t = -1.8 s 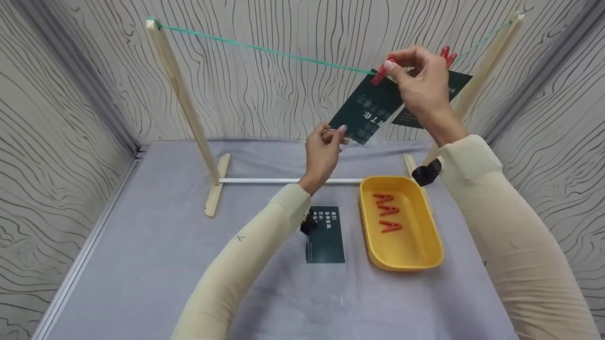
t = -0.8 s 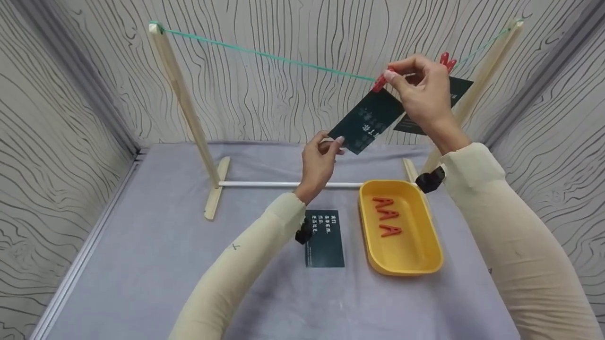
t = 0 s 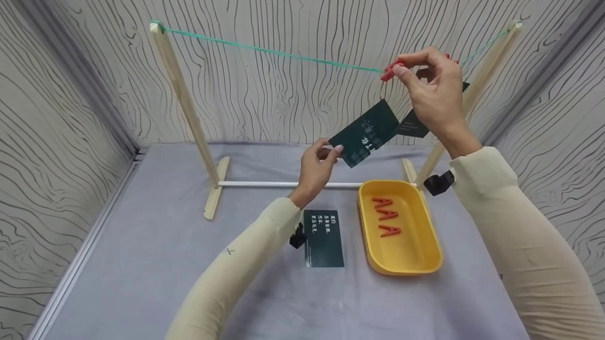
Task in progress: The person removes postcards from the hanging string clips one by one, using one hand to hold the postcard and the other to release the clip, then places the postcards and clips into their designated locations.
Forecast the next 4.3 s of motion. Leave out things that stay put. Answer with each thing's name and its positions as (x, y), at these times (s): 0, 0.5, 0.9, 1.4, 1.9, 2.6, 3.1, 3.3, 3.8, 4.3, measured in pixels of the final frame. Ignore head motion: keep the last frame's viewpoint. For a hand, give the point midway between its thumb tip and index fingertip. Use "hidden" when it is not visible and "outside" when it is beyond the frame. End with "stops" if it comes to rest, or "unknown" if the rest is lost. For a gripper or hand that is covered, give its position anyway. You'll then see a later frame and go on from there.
dark green postcard: (364, 133) (357, 137) (353, 138) (347, 140) (340, 148) (335, 169) (332, 177) (331, 185) (326, 194) (322, 215)
red plastic clip: (391, 72) (397, 70) (397, 73) (398, 83) (398, 106) (397, 133) (392, 150) (388, 162) (387, 185) (386, 211)
left hand: (348, 156) (341, 159) (337, 159) (333, 162) (326, 165) (320, 168) (317, 170) (318, 173) (316, 179) (320, 195)
right hand: (402, 73) (411, 72) (411, 76) (411, 88) (410, 110) (405, 138) (397, 156) (389, 172) (387, 195) (385, 223)

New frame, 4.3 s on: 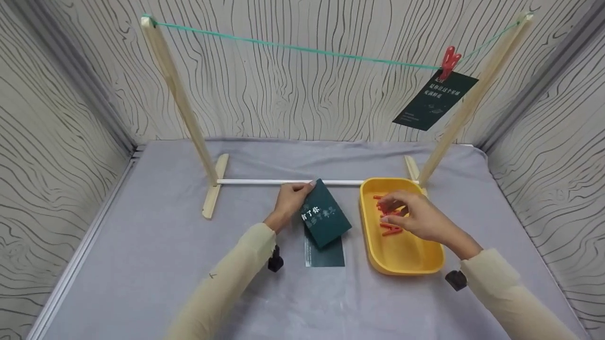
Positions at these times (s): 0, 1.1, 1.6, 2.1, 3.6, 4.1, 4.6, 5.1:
dark green postcard: (322, 214) (322, 238) stops
red plastic clip: (389, 211) (394, 237) (391, 239) (390, 239) (393, 245) stops
left hand: (321, 193) (337, 218) stops
right hand: (387, 223) (398, 254) (396, 256) (394, 255) (392, 252) (392, 241) (391, 231) (393, 227)

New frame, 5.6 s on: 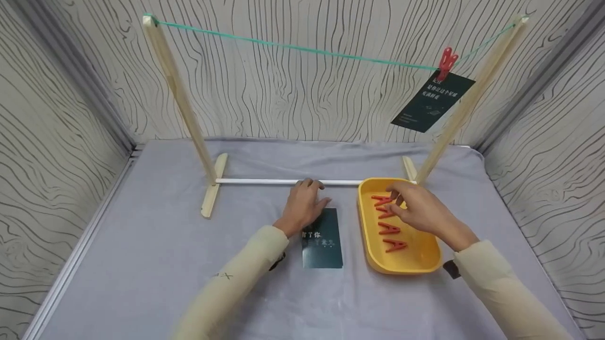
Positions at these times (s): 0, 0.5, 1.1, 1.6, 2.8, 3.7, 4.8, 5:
left hand: (334, 201) (343, 192) (351, 180) (359, 175) (379, 150) (394, 142) (408, 128) (408, 128)
right hand: (393, 210) (398, 194) (415, 176) (418, 164) (446, 110) (465, 66) (455, 55) (455, 56)

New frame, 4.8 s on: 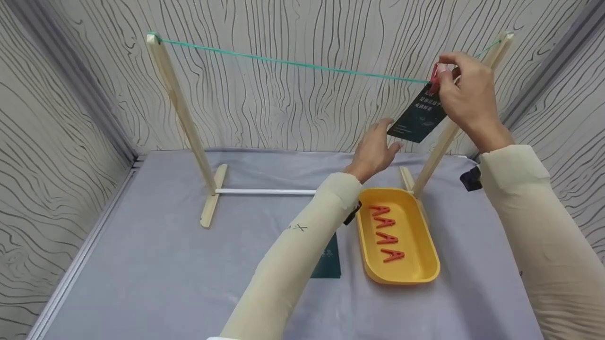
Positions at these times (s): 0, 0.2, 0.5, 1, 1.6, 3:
dark green postcard with planet drawing: (423, 112) (423, 112) (423, 112) (431, 120) (435, 131) (409, 146)
red plastic clip: (436, 77) (435, 77) (435, 76) (436, 79) (440, 86) (436, 64)
left hand: (403, 139) (403, 138) (403, 137) (407, 133) (423, 139) (398, 151)
right hand: (445, 69) (445, 70) (443, 71) (444, 72) (447, 78) (461, 70)

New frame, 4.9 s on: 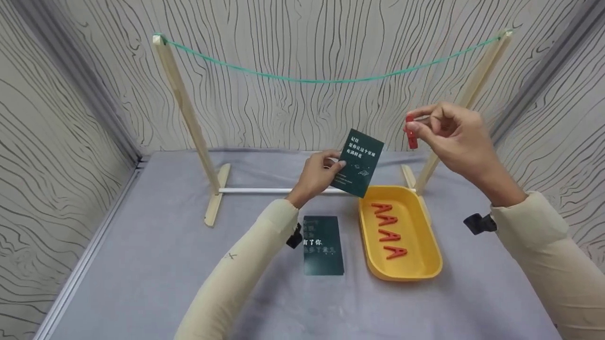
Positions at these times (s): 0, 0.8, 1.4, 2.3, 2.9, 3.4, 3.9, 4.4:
dark green postcard with planet drawing: (356, 163) (348, 176) (342, 193) (331, 218) (329, 226) (323, 236) (322, 241) (323, 245)
red plastic clip: (411, 131) (401, 182) (393, 215) (392, 243) (395, 257) (399, 262) stops
left hand: (352, 169) (343, 183) (338, 199) (328, 223) (325, 231) (319, 240) (315, 248) (316, 254)
right hand: (428, 141) (406, 187) (395, 225) (391, 256) (396, 270) (402, 277) (398, 279) (396, 279)

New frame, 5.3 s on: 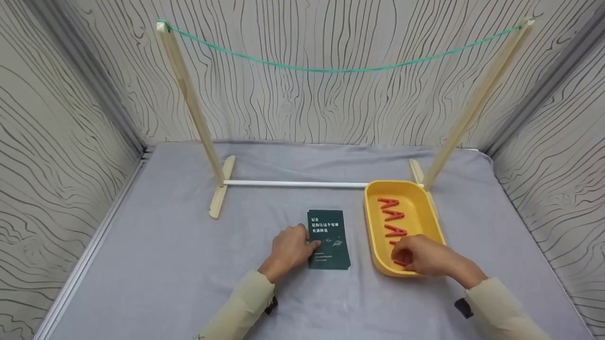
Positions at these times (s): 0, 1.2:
left hand: (320, 252) (292, 218)
right hand: (403, 276) (422, 237)

